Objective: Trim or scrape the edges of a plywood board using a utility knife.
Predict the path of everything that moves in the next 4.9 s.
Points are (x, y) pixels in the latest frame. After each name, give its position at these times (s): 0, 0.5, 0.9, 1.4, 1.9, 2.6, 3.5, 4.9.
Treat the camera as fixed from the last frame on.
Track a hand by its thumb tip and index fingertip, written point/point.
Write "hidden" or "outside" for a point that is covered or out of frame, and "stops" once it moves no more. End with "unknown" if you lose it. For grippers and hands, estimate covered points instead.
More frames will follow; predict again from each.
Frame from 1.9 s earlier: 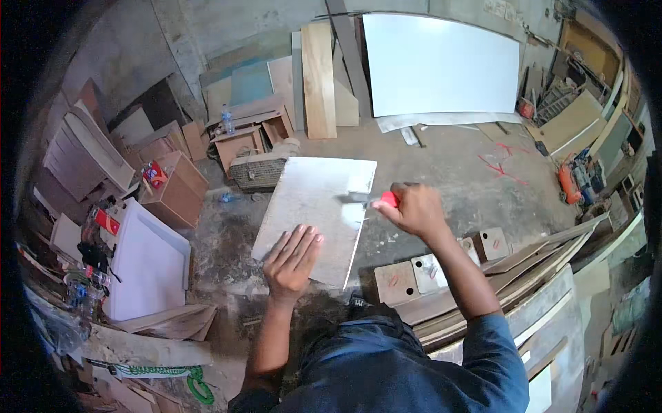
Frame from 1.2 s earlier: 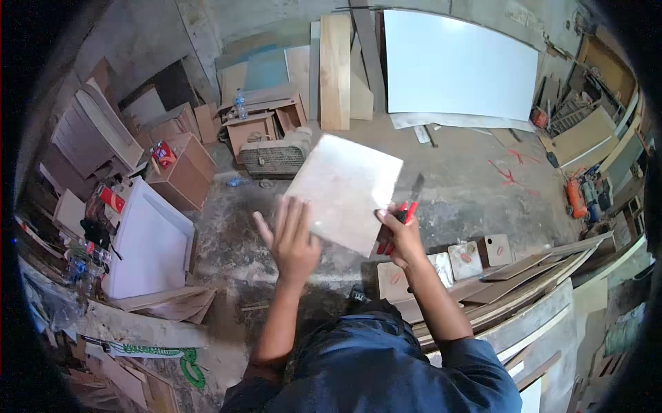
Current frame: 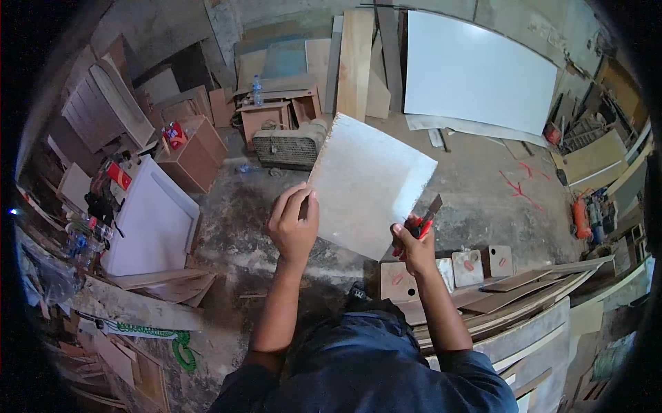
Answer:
white-faced plywood board: (366, 185) (370, 184) (374, 181) (365, 182) (350, 169) (344, 167) (347, 168) (340, 189)
red utility knife: (423, 225) (428, 225) (431, 225) (423, 225) (429, 217) (424, 211) (399, 213) (434, 180)
left hand: (311, 195)/(308, 191) (289, 186)/(288, 183) (303, 202)/(303, 183) (337, 214)/(331, 196) (332, 213)/(321, 194) (325, 210)/(315, 191) (333, 216)/(320, 197) (306, 218)/(313, 200)
right hand: (395, 226)/(395, 218) (399, 225)/(405, 221) (407, 223)/(410, 217) (398, 227)/(402, 224) (399, 219)/(399, 213) (403, 208)/(398, 212) (392, 213)/(398, 205) (415, 182)/(434, 191)

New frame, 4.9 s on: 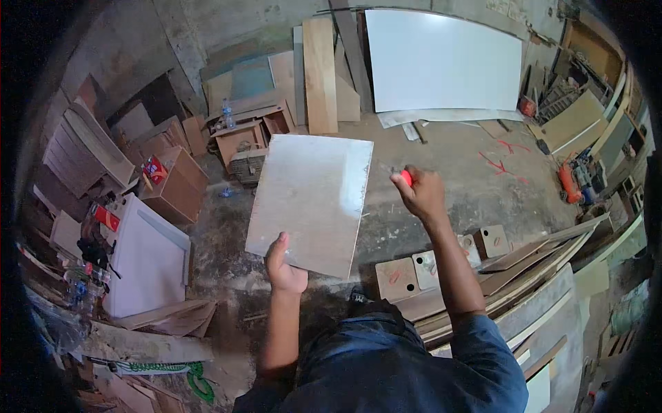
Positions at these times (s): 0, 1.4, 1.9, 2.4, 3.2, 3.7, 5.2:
white-faced plywood board: (311, 201) (317, 201) (330, 190) (324, 198) (324, 209) (332, 214) (331, 218)
red utility knife: (403, 177) (404, 163) (321, 210) (345, 190) (363, 159) (365, 163) (375, 160)
left hand: (282, 236)/(288, 217) (305, 236)/(293, 217) (319, 235)/(314, 217) (322, 234)/(317, 228) (318, 242)/(311, 225) (316, 248)/(308, 226) (306, 252)/(299, 229)
right hand: (383, 182)/(405, 187) (399, 161)/(409, 161) (342, 225)/(312, 207) (366, 211)/(339, 194) (381, 179)/(357, 160) (384, 184)/(358, 162) (388, 179)/(370, 156)

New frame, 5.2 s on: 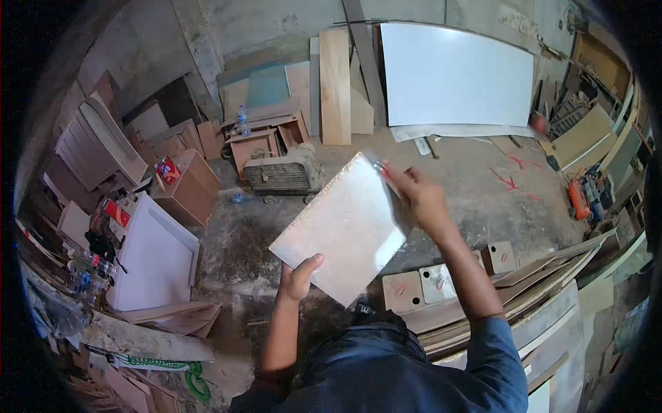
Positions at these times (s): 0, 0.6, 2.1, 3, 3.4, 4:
white-faced plywood board: (342, 227) (339, 228) (334, 206) (348, 216) (343, 218) (336, 227)
red utility knife: (386, 172) (353, 209) (331, 255) (334, 230) (329, 231) (371, 187)
left hand: (316, 258)/(311, 236) (320, 253)/(314, 231) (331, 245)/(327, 235) (335, 249)/(333, 235) (334, 251)/(332, 237) (330, 252)/(321, 231)
right hand: (398, 191)/(382, 169) (366, 220)/(354, 197) (349, 262)/(331, 239) (357, 245)/(332, 225) (347, 245)/(327, 226) (384, 202)/(374, 181)

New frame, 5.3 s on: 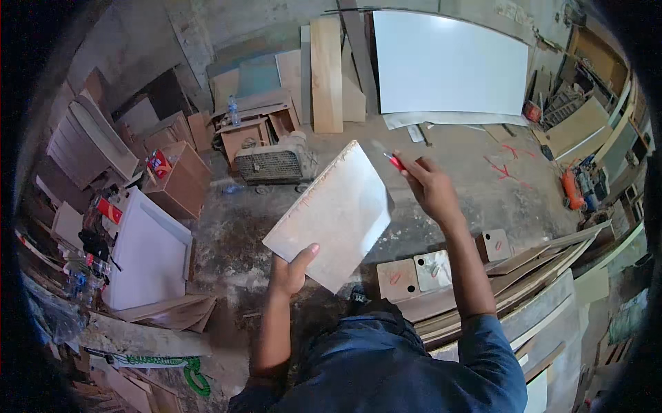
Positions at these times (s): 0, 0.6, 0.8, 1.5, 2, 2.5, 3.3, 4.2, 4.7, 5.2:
white-faced plywood board: (333, 217) (314, 194) (303, 185) (302, 195) (309, 201) (305, 204) (284, 187) (282, 168) (295, 182) (291, 187)
red utility knife: (394, 161) (418, 187) (391, 204) (373, 211) (383, 196) (381, 192) (400, 176) (370, 214) (357, 199) (356, 199)
left hand: (313, 246)/(303, 223) (286, 224)/(287, 211) (274, 217)/(280, 202) (273, 224)/(278, 206) (275, 234)/(282, 216) (275, 240)/(281, 221) (263, 230)/(271, 213) (266, 198)/(271, 184) (278, 203)/(285, 192) (276, 207)/(283, 196)
right hand: (407, 175)/(399, 154) (416, 201)/(418, 176) (395, 220)/(393, 196) (382, 224)/(376, 200) (391, 208)/(386, 184) (390, 205)/(385, 181) (404, 187)/(404, 168) (371, 226)/(376, 206) (361, 213)/(366, 190) (356, 212)/(365, 190)

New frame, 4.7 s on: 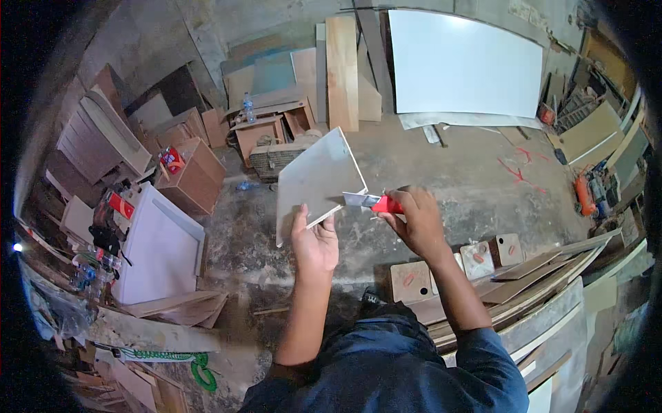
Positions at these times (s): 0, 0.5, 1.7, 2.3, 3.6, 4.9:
white-faced plywood board: (317, 184) (312, 188) (324, 195) (216, 227) (288, 166) (332, 207)
red utility knife: (381, 203) (379, 203) (393, 212) (550, 216) (406, 190) (424, 196)
left hand: (299, 205)/(306, 194) (297, 209)/(304, 198) (305, 215)/(311, 205) (214, 242)/(221, 230) (282, 211)/(287, 190) (311, 222)/(284, 209)
right hand: (384, 217)/(389, 194) (378, 216)/(388, 194) (390, 224)/(402, 201) (546, 212)/(546, 212) (367, 198)/(368, 187) (385, 197)/(389, 184)

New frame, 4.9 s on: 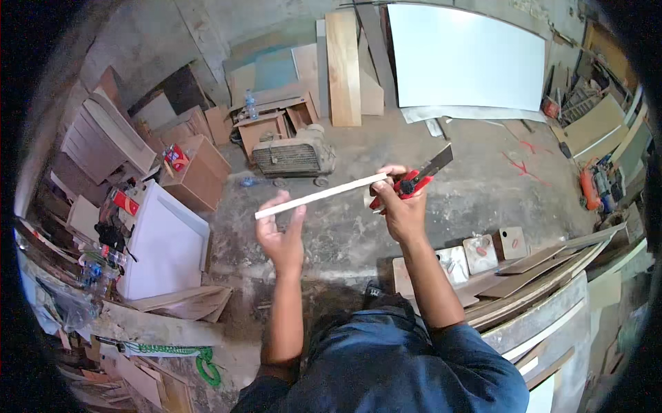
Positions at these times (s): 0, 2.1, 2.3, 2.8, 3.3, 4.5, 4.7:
white-faced plywood board: (322, 195) (344, 198) (344, 200) (340, 201) (343, 200) (324, 197) (324, 197)
red utility knife: (413, 182) (362, 191) (367, 179) (366, 186) (395, 161) (408, 166) (383, 191)
left hand: (302, 211)/(276, 198) (328, 219)/(323, 209) (328, 217)/(322, 208) (329, 222)/(325, 217) (331, 225)/(327, 219) (331, 230)/(342, 211) (330, 231)/(341, 212)
right hand: (373, 184)/(378, 171) (350, 204)/(380, 185) (352, 193)/(381, 175) (358, 193)/(389, 182) (377, 174)/(405, 170) (393, 176)/(419, 172) (383, 194)/(407, 184)

